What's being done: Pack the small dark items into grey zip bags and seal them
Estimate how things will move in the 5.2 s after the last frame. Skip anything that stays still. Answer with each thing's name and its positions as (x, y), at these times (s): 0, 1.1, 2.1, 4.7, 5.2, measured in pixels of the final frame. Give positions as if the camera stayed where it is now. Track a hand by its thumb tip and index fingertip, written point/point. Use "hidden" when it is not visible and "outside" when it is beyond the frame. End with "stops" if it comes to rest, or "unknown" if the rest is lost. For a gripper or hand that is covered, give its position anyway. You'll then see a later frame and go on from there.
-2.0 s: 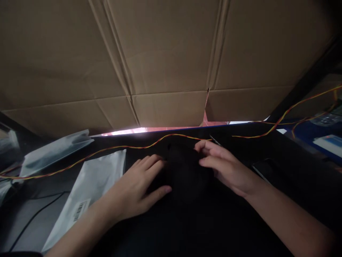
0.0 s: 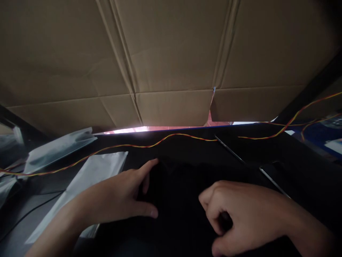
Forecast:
black cloth item: (179, 196) (181, 195) (169, 194) (191, 193) (194, 196)
left hand: (153, 208)/(159, 165) (154, 198)/(159, 197) (148, 165)/(154, 158) (165, 194)/(175, 185) (156, 198)/(161, 198)
right hand: (215, 253)/(226, 240) (198, 166)/(190, 163) (187, 203)/(177, 199) (219, 176)/(223, 170) (237, 197)/(239, 186)

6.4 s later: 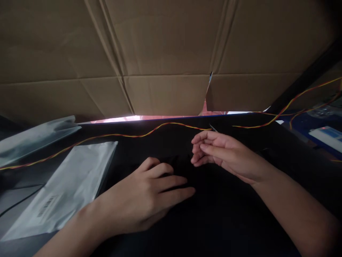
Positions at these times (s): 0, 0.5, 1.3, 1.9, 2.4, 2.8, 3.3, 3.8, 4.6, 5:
black cloth item: (187, 177) (187, 178) (148, 188) (157, 186) (159, 186) (175, 197) (175, 197) (165, 185) (172, 203) (164, 209)
grey zip bag with barcode label: (67, 188) (67, 188) (67, 188) (67, 188) (106, 195) (144, 202) (128, 202) (115, 196) (139, 214) (142, 211)
left hand: (174, 198)/(193, 193) (162, 188)/(179, 182) (140, 144)/(146, 136) (154, 177)/(148, 184) unknown
right hand: (197, 144)/(193, 144) (190, 176)/(201, 174) (141, 160)/(144, 160) (171, 176)/(166, 177) (177, 163)/(173, 169) (165, 182)/(167, 183) (174, 176)/(174, 181) (175, 196)/(159, 173) (169, 217)/(155, 194) (164, 220)/(153, 199)

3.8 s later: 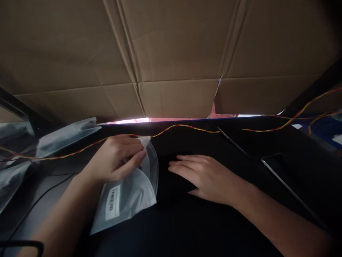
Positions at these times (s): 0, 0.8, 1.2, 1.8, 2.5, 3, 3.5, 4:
black cloth item: (174, 182) (179, 198) (173, 203) (171, 189) (171, 192) (169, 197) (173, 189) (165, 197)
grey zip bag with barcode label: (131, 187) (151, 203) (155, 199) (174, 179) (173, 189) (171, 194) (170, 188) (161, 201)
left hand: (143, 153)/(129, 166) (168, 163)/(164, 173) (177, 171)/(179, 176) (182, 190)/(190, 156) (172, 195)/(185, 157) (167, 215)/(187, 160) (163, 201)/(178, 155) (172, 170)/(177, 151)
right hand: (183, 193)/(168, 170) (177, 211)/(164, 189) (172, 214)/(162, 194) (173, 201)/(164, 187) (173, 203)/(161, 185) (163, 211)/(155, 192) (194, 180)/(194, 170) (186, 171)/(185, 173)

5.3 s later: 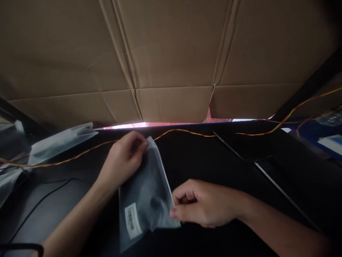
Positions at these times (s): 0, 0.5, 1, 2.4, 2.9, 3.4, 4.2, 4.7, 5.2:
black cloth item: (147, 189) (130, 186) (80, 186) (80, 186) (113, 188) (136, 189) (161, 177) (163, 170) (180, 185)
grey zip bag with barcode label: (147, 193) (128, 184) (80, 186) (80, 186) (80, 186) (134, 190) (159, 173) (162, 169) (179, 188)
left hand: (147, 143)/(145, 145) (147, 215)/(156, 184) (149, 212)/(160, 190) (180, 168)/(178, 147) unknown
right hand: (167, 215)/(183, 220) (178, 166)/(186, 180) (181, 169)/(195, 181) (179, 167)/(182, 146) (180, 168)/(183, 147) (181, 168)/(183, 147) (167, 199)/(169, 208) (182, 172)/(178, 181) (195, 151)/(191, 152)

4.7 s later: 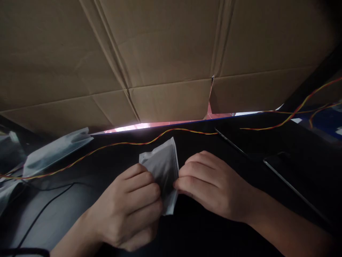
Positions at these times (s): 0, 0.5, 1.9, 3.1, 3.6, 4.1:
black cloth item: (159, 177) (179, 194) (207, 146) (169, 158) (173, 161) (178, 183)
grey zip bag with barcode label: (158, 177) (178, 197) (139, 190) (99, 183) stops
left hand: (150, 206)/(154, 220) (185, 248)/(187, 230) (151, 170)/(153, 159) (148, 170)/(141, 180) (156, 178)/(163, 180) (158, 206)/(164, 217)
right hand: (179, 182)/(176, 192) (195, 153)/(191, 154) (216, 143)/(211, 136) (197, 154)/(189, 145) (203, 148)/(198, 147) (202, 184)/(204, 187)

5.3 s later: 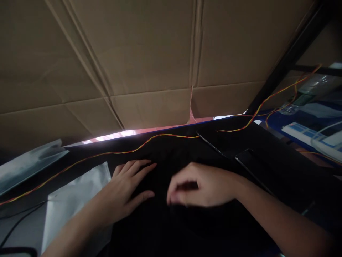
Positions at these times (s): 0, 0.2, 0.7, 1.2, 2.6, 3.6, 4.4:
black cloth item: (171, 207) (175, 202) (171, 200) (170, 202) (162, 196) (171, 191) (169, 191)
left hand: (152, 190)/(158, 165) (152, 189)/(157, 163) (139, 169)/(145, 159) (133, 167)/(138, 155) unknown
right hand: (175, 203)/(171, 209) (181, 158)/(176, 158) (183, 152)/(177, 151) (184, 151)/(176, 142) (199, 173)/(198, 173) (219, 175)/(219, 169) (211, 170)/(202, 152)

